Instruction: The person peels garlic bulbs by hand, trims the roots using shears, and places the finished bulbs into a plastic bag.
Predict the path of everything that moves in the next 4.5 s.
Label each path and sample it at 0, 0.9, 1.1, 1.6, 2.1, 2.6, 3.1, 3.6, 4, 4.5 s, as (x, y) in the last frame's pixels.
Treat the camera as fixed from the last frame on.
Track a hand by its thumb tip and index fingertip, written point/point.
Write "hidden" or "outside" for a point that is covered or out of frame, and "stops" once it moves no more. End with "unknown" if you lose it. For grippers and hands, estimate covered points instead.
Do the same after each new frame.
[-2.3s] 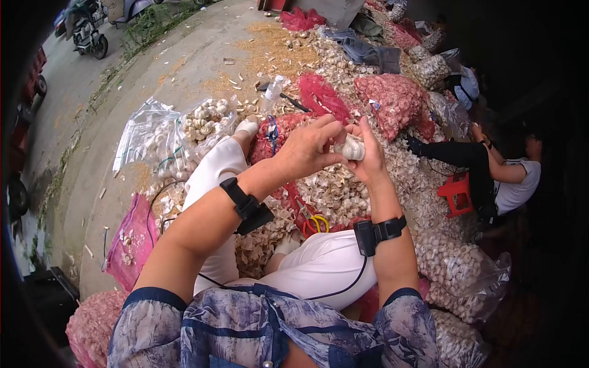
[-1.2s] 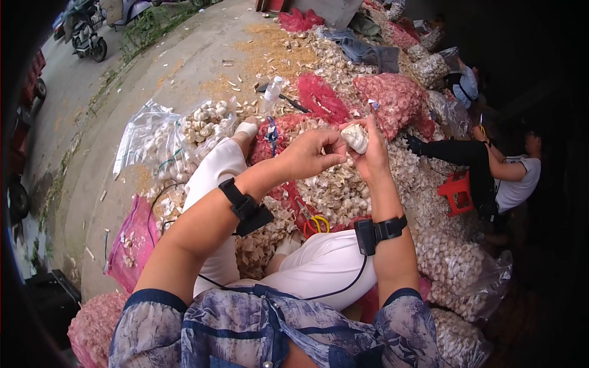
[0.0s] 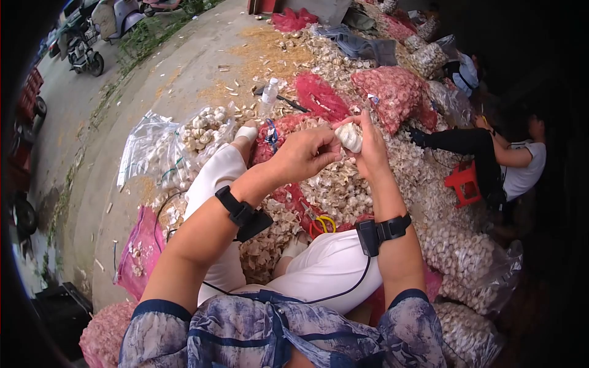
white garlic bulb: (350, 137) (343, 140) (344, 139) (345, 141) (348, 135) (345, 141) (345, 140) (348, 138) (348, 138) (339, 131)
left hand: (339, 159)/(331, 153) (336, 149)/(333, 132) (333, 150)/(333, 135) (336, 153)/(337, 144) (330, 162)/(330, 154) (337, 156)/(342, 138) (336, 150)/(334, 140) (336, 148)/(345, 127) (335, 149)/(338, 142) (330, 134)/(328, 139)
right hand: (367, 110)/(343, 124) (361, 113)/(338, 124) (360, 114)/(339, 125) (359, 114)/(337, 126) (367, 114)/(344, 121) (359, 114)/(335, 127) (358, 115)/(336, 126) (363, 115)/(339, 124) (363, 115)/(340, 123) (346, 119)/(333, 114)

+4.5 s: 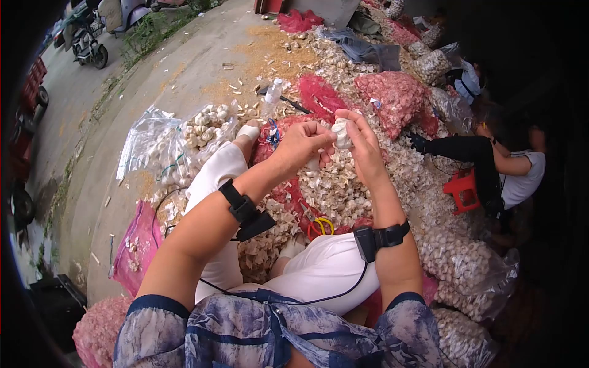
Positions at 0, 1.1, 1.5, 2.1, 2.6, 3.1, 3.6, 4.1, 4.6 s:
white garlic bulb: (342, 133) (333, 133) (345, 96) (292, 123) (287, 144) (281, 150) (281, 156) (278, 166) (280, 151)
small white garlic bulb: (313, 163) (308, 129) (306, 113) (271, 146) hidden hidden hidden hidden (258, 164)
left hand: (334, 136)/(331, 140) (319, 153)/(317, 153) (365, 97)/(349, 93) (293, 131)/(297, 116) (285, 158)/(293, 142) (284, 161)/(287, 148) (280, 165)/(285, 152) (271, 170)/(286, 159) (278, 156)/(283, 150)
right hand: (350, 122)/(337, 116) (320, 138)/(325, 124) (360, 79)/(337, 78) (304, 131)/(302, 127) (298, 150)/(298, 146) (293, 152)/(295, 153) (293, 154)/(294, 150) (288, 164)/(288, 161) (287, 158)/(288, 156)

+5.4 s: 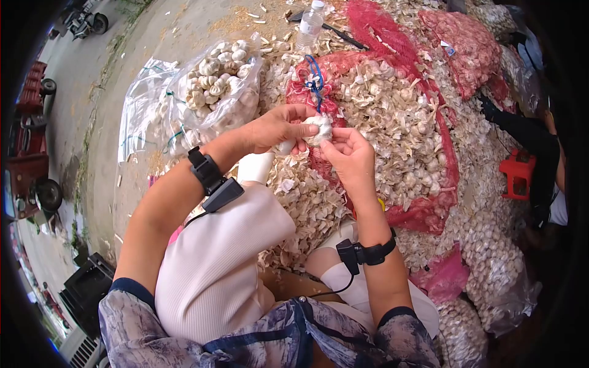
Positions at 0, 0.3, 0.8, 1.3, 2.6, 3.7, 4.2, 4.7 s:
white garlic bulb: (318, 130) (314, 126) (313, 131) (313, 129) (310, 143) (210, 59) hidden hidden
small white garlic bulb: (285, 145) (281, 143) (280, 146) (280, 146) (277, 155) hidden hidden hidden
left hand: (316, 127)/(324, 122) (311, 122)/(318, 122) (310, 124)/(316, 126) (310, 121)/(317, 125) (317, 161)/(316, 153) (222, 55)/(224, 56) (231, 85)/(235, 62) (343, 149)/(356, 130)
right hand: (327, 140)/(328, 133) (327, 138)/(327, 130) (328, 138)/(327, 133) (326, 141)/(325, 138) (328, 145)/(328, 135) (321, 168)/(320, 163) (401, 159)/(411, 154) (384, 171)/(391, 165)

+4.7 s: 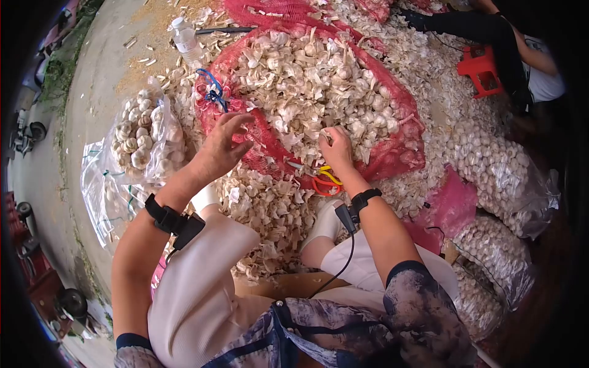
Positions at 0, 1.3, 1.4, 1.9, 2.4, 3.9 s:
garlic bulb with tan papery skin: hidden (232, 139) (233, 137) (228, 138) (222, 131) (255, 136)
left hand: (250, 145)/(254, 119) (227, 131)/(241, 132) (226, 128)/(241, 132) (219, 125)/(239, 147) (220, 128)/(228, 118) (244, 159)/(244, 146)
right hand: (324, 136)/(329, 126) (238, 129)/(245, 131) (240, 128)/(252, 133) (263, 109)/(258, 132) (234, 145)/(243, 115) (264, 122)/(249, 122)

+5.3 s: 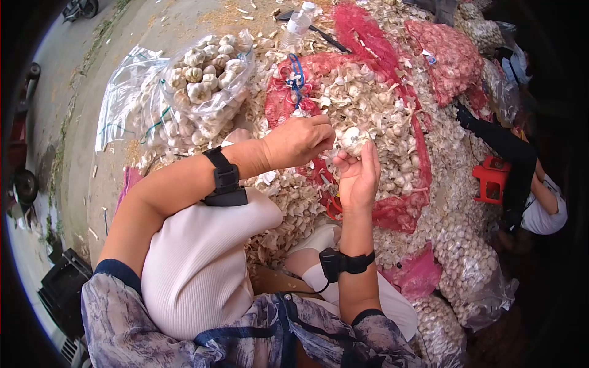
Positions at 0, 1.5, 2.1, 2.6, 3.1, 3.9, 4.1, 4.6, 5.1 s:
garlic bulb with tan papery skin: (352, 141) (346, 142) (344, 142) (340, 146) (343, 146) (342, 148) (341, 147) (346, 144) (359, 148)
left hand: (328, 150)/(328, 145) (334, 140)/(327, 143) (331, 142)/(330, 129) (326, 138)/(323, 132) (329, 141)/(327, 133) (328, 138)/(323, 135) (326, 137)/(322, 136) (326, 119)/(318, 117) (335, 134)/(327, 134)
right hand: (369, 145)/(359, 131) (352, 148)/(358, 134) (342, 147)/(355, 133) (342, 149)/(348, 135) (342, 149)/(350, 137) (347, 149)/(350, 138) (351, 150)/(349, 137) (360, 150)/(358, 134) (377, 154)/(369, 136)

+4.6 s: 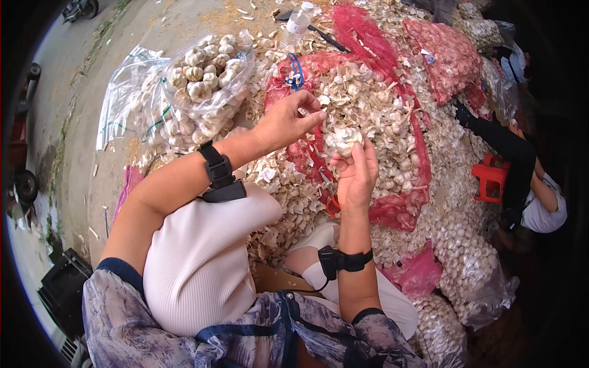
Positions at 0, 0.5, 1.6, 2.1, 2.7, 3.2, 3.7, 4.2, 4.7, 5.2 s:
garlic bulb with tan papery skin: (345, 141) (357, 144) (335, 139) (335, 133) (336, 135) (331, 126) (336, 130) (330, 130) (329, 137) (326, 137)
left hand: (325, 116)/(317, 114) (334, 131)/(325, 131) (337, 139)/(340, 138) (337, 139)/(337, 130) (339, 132)/(343, 128) (328, 116)/(340, 117) (332, 121)/(344, 120) (332, 141)/(339, 124) (331, 149)/(333, 128) (328, 150)/(330, 129)
right hand: (359, 146)/(356, 131) (376, 150)/(367, 132) (344, 145)/(347, 134) (342, 140)/(348, 138) (348, 140)/(349, 140) (342, 143)/(348, 135) (345, 139)/(345, 139) (341, 141)/(345, 137) (344, 145)/(346, 146) (340, 145)/(343, 146)

